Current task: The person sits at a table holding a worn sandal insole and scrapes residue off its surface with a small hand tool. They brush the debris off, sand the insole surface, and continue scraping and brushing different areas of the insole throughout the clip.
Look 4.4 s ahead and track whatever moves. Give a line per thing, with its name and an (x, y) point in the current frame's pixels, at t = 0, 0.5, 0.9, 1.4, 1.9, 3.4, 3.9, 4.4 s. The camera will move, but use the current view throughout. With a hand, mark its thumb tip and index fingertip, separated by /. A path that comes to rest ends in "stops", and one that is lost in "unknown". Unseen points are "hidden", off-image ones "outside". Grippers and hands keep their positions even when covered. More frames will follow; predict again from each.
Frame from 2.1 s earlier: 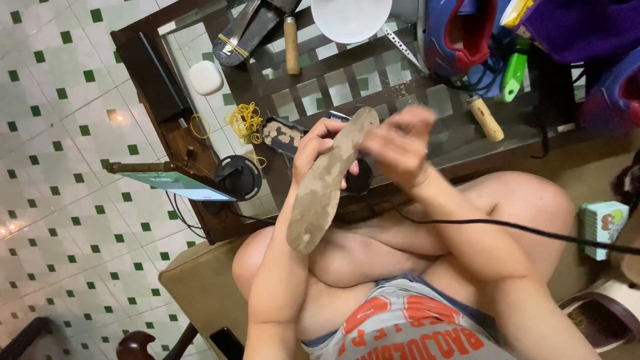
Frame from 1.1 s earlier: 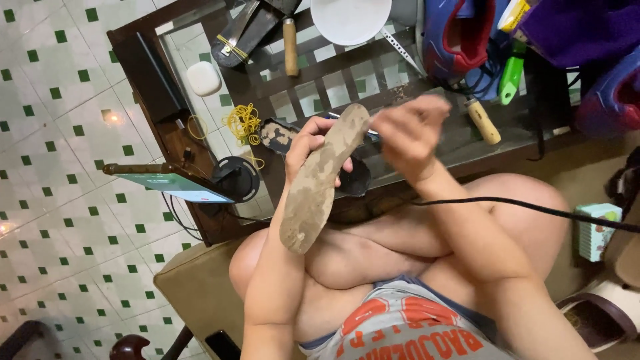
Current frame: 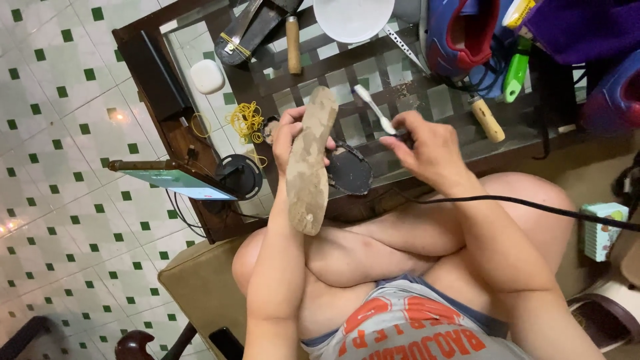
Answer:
worn tan insole: (311, 161) (312, 167) (311, 167) (307, 167) (297, 165) stops
blue and white toothbrush: (393, 131) (365, 147) (378, 129) (373, 149) (397, 116) (417, 143) (438, 126) (450, 141)
wooden-handled scraper tool: (483, 114) (483, 114) (483, 114) (483, 114) (483, 114) (483, 114) (504, 112) (515, 126)
left hand: (299, 125)/(315, 110) (303, 129)/(320, 118) (303, 129)/(321, 116) (296, 127)/(317, 113) (281, 129)/(300, 109) (284, 128)/(299, 110) (283, 130)/(298, 112) (287, 134)/(300, 114)
right hand: (386, 141)/(397, 127) (363, 154)/(366, 150) (378, 141)/(383, 138) (370, 154)/(373, 150) (389, 125)/(398, 122) (419, 155)/(426, 146) (434, 143)/(445, 127) (449, 153)/(456, 136)

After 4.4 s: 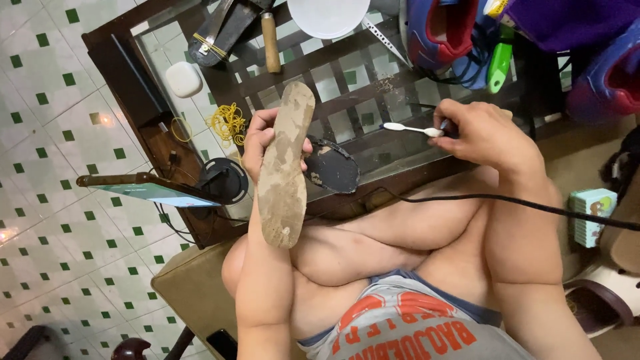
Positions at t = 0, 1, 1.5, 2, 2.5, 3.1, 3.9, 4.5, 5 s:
blue and white toothbrush: (437, 132) (427, 119) (428, 113) (426, 111) (411, 119) (438, 124) (415, 112) (396, 122) (366, 140)
wooden-handled scraper tool: (503, 113) hidden hidden (506, 122) (471, 108) stops
left hand: (268, 133)/(281, 112) (269, 129)/(283, 111) (270, 130)/(282, 112) (270, 130)/(284, 112) (270, 131)/(284, 114) (271, 137)/(283, 115) (269, 129)/(282, 111) (271, 129)/(285, 111) (287, 126)/(305, 112)
right hand: (438, 143)/(444, 126) (433, 127)/(440, 123) (433, 123)/(439, 117) (426, 123)/(436, 117) (410, 130)/(416, 125) (443, 132)/(445, 124) (413, 124)/(423, 118) (394, 132)/(405, 124) (367, 137)/(378, 121)

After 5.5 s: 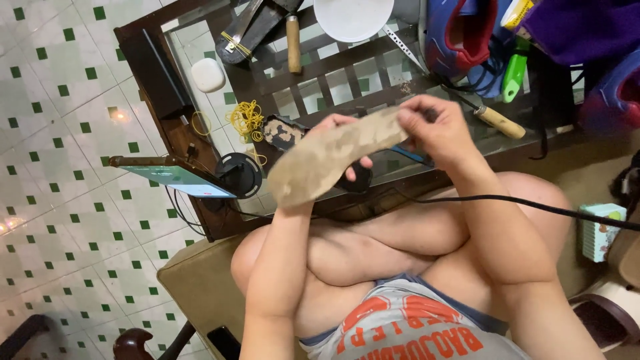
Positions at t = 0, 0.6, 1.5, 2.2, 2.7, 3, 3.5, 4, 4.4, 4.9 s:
worn tan insole: (338, 152) (321, 132) (353, 154) (350, 154) (353, 159) (353, 160) (362, 169) (362, 170) (363, 162) (360, 156)
small piece of sandpaper: hidden hidden hidden hidden (364, 157) (359, 156) (387, 113) (387, 118) (407, 98) (400, 97)
left hand: (338, 130)/(358, 123) (331, 130)/(361, 136) (335, 120)/(364, 177) (335, 124)/(362, 174) (338, 132)/(368, 160) (341, 129)/(370, 170) (353, 141)/(380, 172) (355, 145)/(385, 160) (354, 133)/(374, 178) (348, 134)/(369, 167)
right hand: (399, 113)/(399, 112) (417, 117)/(404, 107) (379, 136)/(382, 141) (385, 132)/(381, 138) (374, 142)/(365, 151) (354, 167)/(358, 152) (404, 97)/(387, 105) (408, 98)/(383, 112) (423, 85)/(404, 91) (405, 93)/(402, 95)

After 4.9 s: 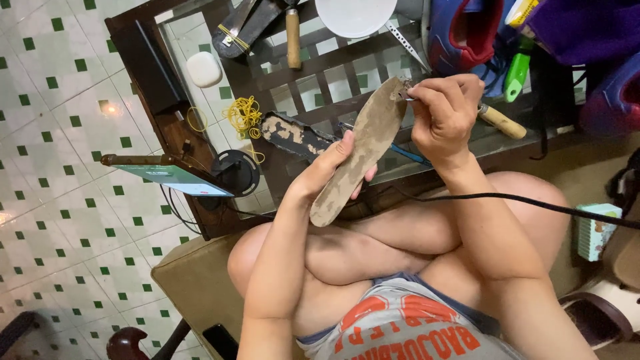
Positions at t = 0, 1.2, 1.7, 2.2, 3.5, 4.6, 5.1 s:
left hand: (349, 130)/(370, 164) (346, 128)/(365, 171) (349, 128)/(366, 174) stops

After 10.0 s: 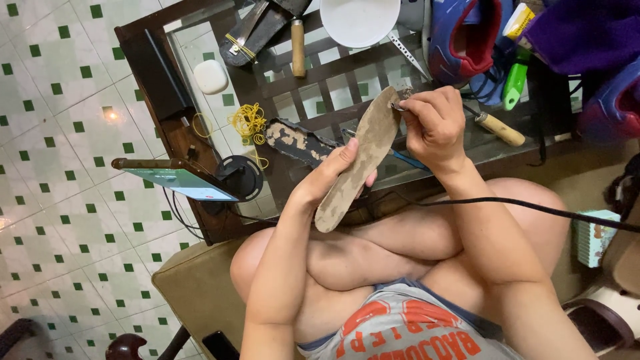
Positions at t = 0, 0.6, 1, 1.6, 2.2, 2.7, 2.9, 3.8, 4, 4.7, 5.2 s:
left hand: (355, 133)/(368, 179) (354, 136)/(370, 180) (354, 134)/(370, 179) (356, 135)/(370, 176) (355, 136)/(369, 177) (355, 133)/(371, 177) (356, 134)/(370, 178) (357, 134)/(370, 178) (356, 138)/(371, 169) (354, 139)/(371, 170) (349, 140)/(372, 148)

